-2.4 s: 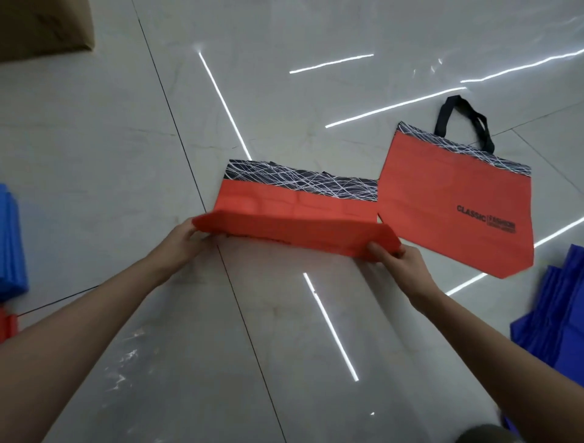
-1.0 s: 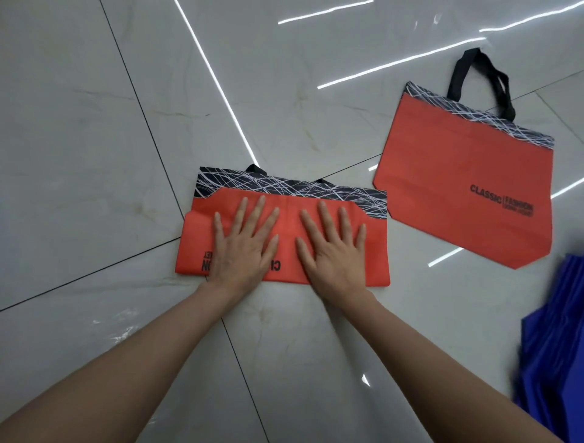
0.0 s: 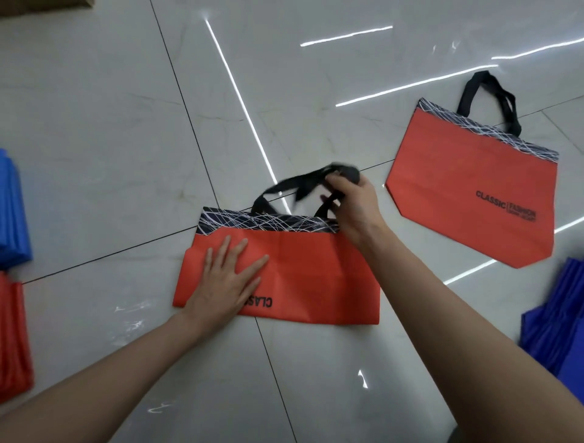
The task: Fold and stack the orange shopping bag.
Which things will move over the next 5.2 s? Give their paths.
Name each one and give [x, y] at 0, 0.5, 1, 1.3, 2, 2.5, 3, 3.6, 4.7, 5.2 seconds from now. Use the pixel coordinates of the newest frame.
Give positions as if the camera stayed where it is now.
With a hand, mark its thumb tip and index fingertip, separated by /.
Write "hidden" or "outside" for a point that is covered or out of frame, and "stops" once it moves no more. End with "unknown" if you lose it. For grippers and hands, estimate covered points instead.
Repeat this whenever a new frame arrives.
orange shopping bag with black handles: [281, 268] [281, 272] [281, 271] [279, 271] [278, 273] [278, 273] [278, 277] [281, 249] [267, 243] [295, 206]
left hand: [261, 272]/[264, 256] [266, 241]/[247, 203] [260, 236]/[247, 216] [263, 248]/[257, 227] [269, 271]/[270, 244] [252, 274]/[249, 241] [265, 270]/[248, 228] [240, 246]/[235, 221] [186, 250]/[209, 210] [258, 210]/[253, 214]
right hand: [325, 179]/[331, 173] [327, 205]/[334, 195] [308, 240]/[312, 237] [319, 241]/[319, 238] [282, 276]/[283, 249] [317, 273]/[322, 250] [309, 201]/[313, 197] [310, 294]/[300, 271] [300, 270]/[300, 267] [322, 253]/[316, 251]

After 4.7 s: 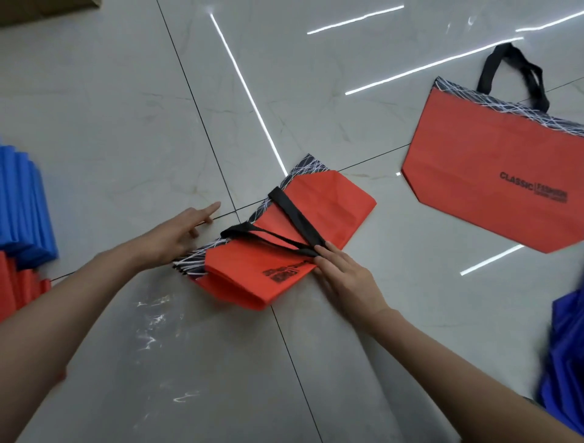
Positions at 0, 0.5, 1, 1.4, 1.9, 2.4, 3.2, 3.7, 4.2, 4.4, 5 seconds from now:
orange shopping bag with black handles: [281, 235] [309, 195] [307, 213] [299, 221] [301, 231] [288, 222] [280, 219] [280, 218] [259, 202] [201, 183] outside
left hand: [201, 245]/[223, 204] [271, 202]/[266, 206] [273, 222]/[270, 211] [281, 216]/[276, 213] [283, 212]/[255, 227] [277, 190]/[260, 180] [273, 231]/[263, 206] [277, 233]/[263, 209] [224, 215]/[231, 235] [168, 202]/[182, 216] outside
right hand: [316, 261]/[315, 258] [337, 243]/[331, 241] [351, 214]/[341, 237] [348, 230]/[350, 235] [346, 210]/[349, 231] [292, 208]/[282, 188] [284, 231]/[285, 206] [303, 209]/[301, 185] [295, 196]/[322, 185] [242, 188]/[255, 214] [28, 354]/[64, 359]

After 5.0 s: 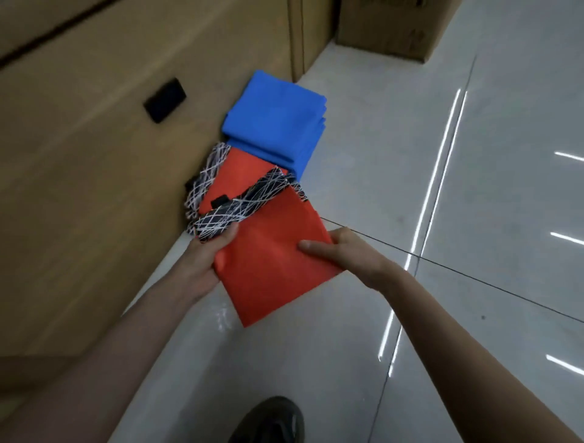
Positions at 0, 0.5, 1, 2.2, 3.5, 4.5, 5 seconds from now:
orange shopping bag with black handles: [269, 245] [218, 185] [237, 180] hidden [270, 225] stops
orange shopping bag with black handles: hidden hidden hidden outside [501, 313] [454, 304] [455, 310]
left hand: [242, 226]/[244, 216] [210, 210]/[208, 206] [268, 211]/[259, 181] [502, 344]/[509, 329] [423, 308]/[451, 311] [452, 291]/[458, 267] [459, 305]/[457, 280]
right hand: [298, 240]/[301, 257] [255, 141]/[266, 135] [287, 212]/[291, 192] outside outside outside [467, 315]/[473, 293]

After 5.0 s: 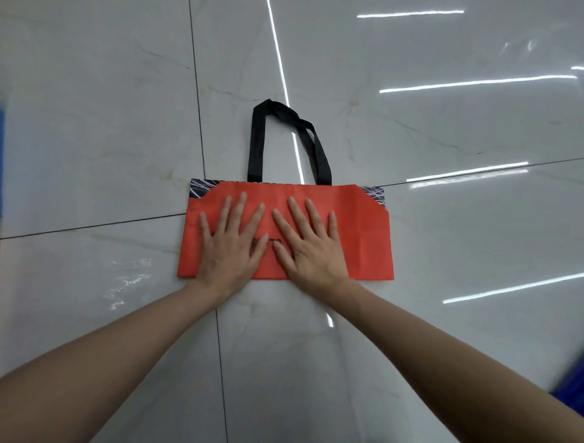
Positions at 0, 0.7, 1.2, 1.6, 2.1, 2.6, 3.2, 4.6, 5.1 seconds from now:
orange shopping bag with black handles: [287, 231] [290, 238] [288, 243] [288, 243] [285, 243] [287, 253] [278, 257] [277, 241] [267, 246]
left hand: [267, 238]/[260, 209] [271, 277]/[262, 251] [254, 271]/[260, 250] [254, 231]/[245, 197] [253, 234]/[244, 207] [232, 263]/[216, 240] [229, 259]/[231, 279] [253, 228]/[223, 205] [270, 244]/[244, 221]
right hand: [277, 243]/[279, 215] [320, 236]/[326, 205] [327, 248]/[330, 224] [305, 169]/[318, 154] [301, 146]/[296, 119] [313, 290]/[311, 249] [307, 292]/[310, 265] [324, 260]/[328, 252] [280, 227]/[275, 199]

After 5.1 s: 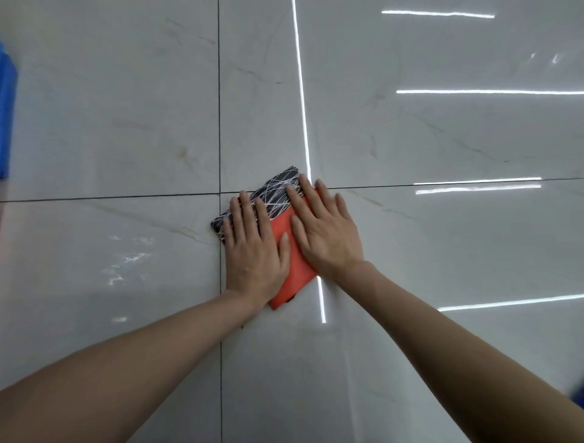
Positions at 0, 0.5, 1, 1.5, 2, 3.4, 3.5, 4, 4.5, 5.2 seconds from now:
orange shopping bag with black handles: [278, 236] [278, 240] [281, 241] [214, 218] outside outside outside outside outside outside
left hand: [281, 234]/[256, 208] [301, 286]/[265, 233] [279, 236]/[251, 217] [167, 210]/[170, 197] outside outside outside outside outside outside
right hand: [294, 217]/[290, 189] [304, 246]/[307, 210] [310, 253]/[317, 215] [240, 207]/[264, 205] outside outside outside outside outside/[1, 241] outside

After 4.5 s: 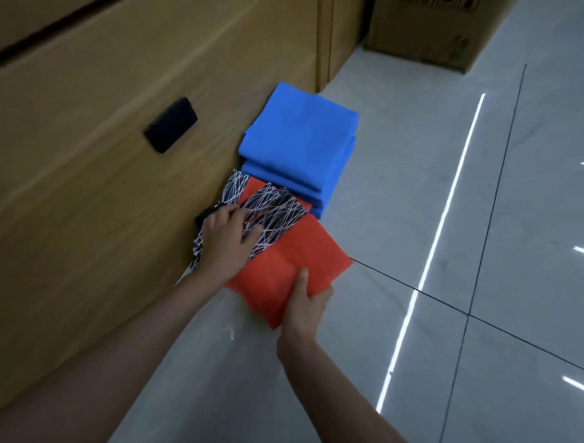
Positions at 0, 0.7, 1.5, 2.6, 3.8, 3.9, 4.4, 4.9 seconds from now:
orange shopping bag with black handles: [281, 251] [259, 225] [249, 229] [232, 252] [250, 238] [253, 234] [253, 220] [258, 223]
left hand: [255, 226]/[246, 214] [255, 236]/[246, 218] [245, 246]/[234, 224] [239, 267]/[234, 247] [235, 309]/[244, 243] [235, 306]/[246, 238] [278, 270]/[263, 213] [394, 309]/[387, 303]
right hand: [305, 269]/[311, 269] [280, 217]/[311, 193] [258, 211]/[282, 201] [266, 226]/[291, 206] [319, 155]/[339, 157] [312, 169]/[332, 161] [336, 177]/[355, 178] [429, 309]/[422, 290]

